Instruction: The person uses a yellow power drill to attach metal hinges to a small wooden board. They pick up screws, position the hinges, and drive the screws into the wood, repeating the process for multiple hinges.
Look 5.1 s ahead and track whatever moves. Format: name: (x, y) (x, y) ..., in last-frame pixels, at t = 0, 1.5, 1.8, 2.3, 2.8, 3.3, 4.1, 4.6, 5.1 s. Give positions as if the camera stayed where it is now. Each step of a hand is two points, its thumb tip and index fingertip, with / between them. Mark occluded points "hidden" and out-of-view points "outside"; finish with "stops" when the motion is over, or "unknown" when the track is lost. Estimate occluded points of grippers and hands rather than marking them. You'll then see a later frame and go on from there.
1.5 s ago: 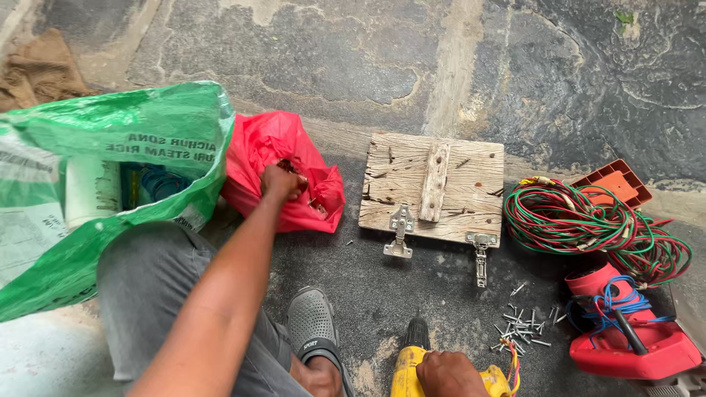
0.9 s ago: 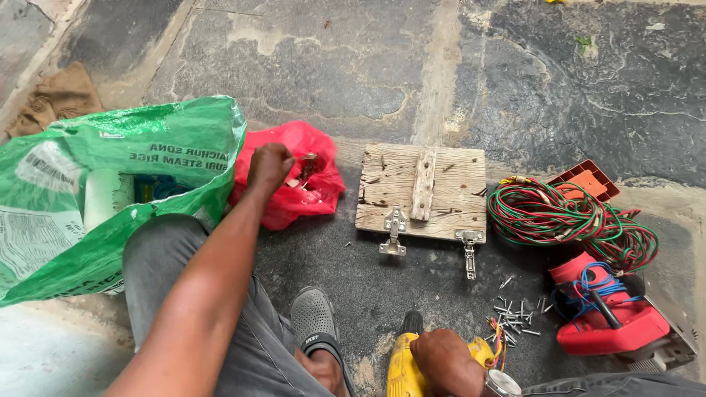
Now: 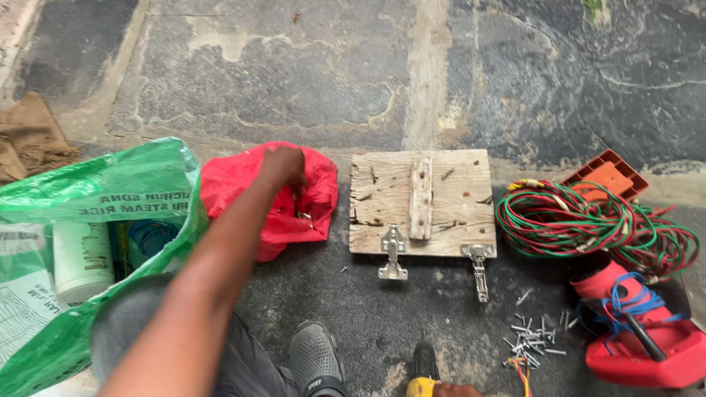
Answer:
yellow power drill: (422, 380) outside outside outside outside outside outside outside (404, 388)
metal cabinet hinge: (301, 205) (433, 231) (433, 231) (433, 231) (433, 231) (433, 231) (433, 231) (436, 237) (379, 210)
red plastic bag: (270, 198) (268, 219) stops
small metal screw: (343, 269) hidden hidden (397, 290) (378, 273) (385, 274) (471, 240) (584, 194) (501, 179)
left hand: (301, 180)/(296, 172) (354, 279)/(344, 271) (354, 269)/(350, 271) (394, 280)/(396, 279) (374, 258)/(379, 261) (381, 263)/(389, 268) (450, 238)/(442, 243) (425, 251)/(420, 255) (355, 217)/(368, 222)
right hand: outside outside outside/(447, 367) outside/(417, 358) outside/(403, 353) outside/(410, 343) (516, 386)/(505, 305) (563, 346)/(591, 273) (505, 308)/(498, 258)

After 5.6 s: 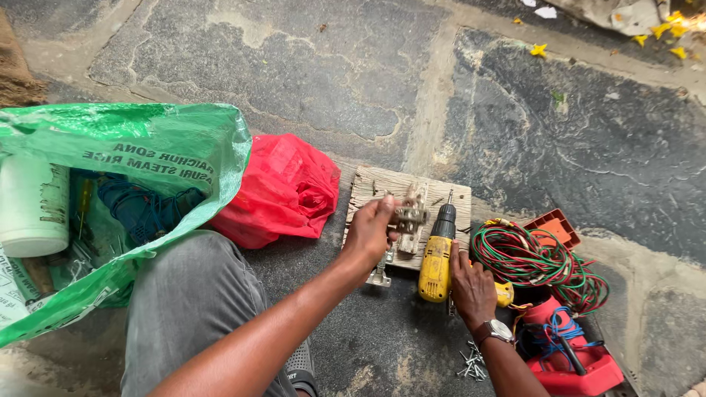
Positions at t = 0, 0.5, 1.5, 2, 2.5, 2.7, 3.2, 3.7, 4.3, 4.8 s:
yellow power drill: (438, 262) (441, 263) (506, 327) stops
metal cabinet hinge: (406, 216) (412, 223) (437, 245) (421, 285) (449, 277) (464, 287) (460, 305) (464, 309) (456, 303) (453, 303)
small metal screw: (451, 194) (454, 195) hidden hidden hidden hidden (473, 215) stops
left hand: (389, 199)/(400, 211) (402, 205)/(405, 215) (423, 224)/(428, 231) (422, 246)/(418, 255) (440, 250)/(444, 252) (458, 269)/(454, 258) (465, 277)/(459, 265) (468, 276)/(465, 264) (459, 267)/(454, 264) (455, 264)/(447, 261)
right hand: (461, 274)/(459, 242) (459, 277)/(460, 241) (567, 292)/(571, 274) unknown

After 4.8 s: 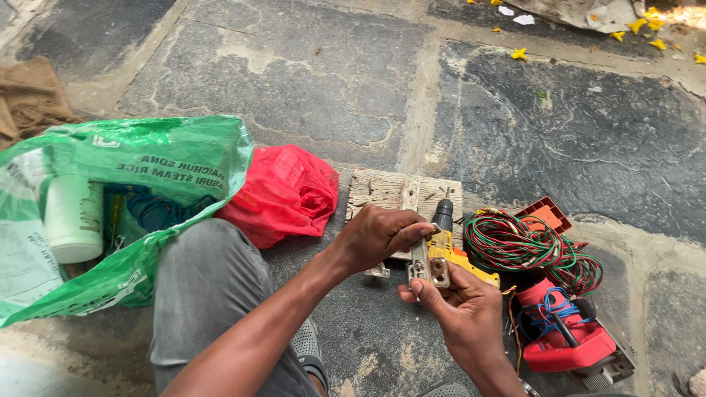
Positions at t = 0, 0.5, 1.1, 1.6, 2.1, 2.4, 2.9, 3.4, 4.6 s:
yellow power drill: (443, 247) (443, 247) (443, 247) (443, 247) (443, 247) (443, 247) (443, 247) (424, 252) (650, 256)
metal cabinet hinge: (425, 265) (423, 268) (398, 303) (445, 267) (441, 261) (434, 254) (395, 242) (344, 182) (401, 280)
left hand: (426, 232)/(422, 233) (428, 229)/(398, 243) (330, 145)/(333, 184) (354, 178)/(387, 199) (406, 222)/(422, 228) (401, 224)/(420, 221) (397, 239)/(412, 235) (350, 178)/(351, 177) (408, 282)/(403, 262)
right hand: (417, 285)/(416, 271) (417, 284)/(415, 269) (412, 309)/(411, 284) (459, 302)/(440, 274) (481, 260)/(438, 257) (450, 286)/(439, 253) (428, 288)/(437, 247) (457, 279)/(462, 253) (607, 303)/(612, 273)

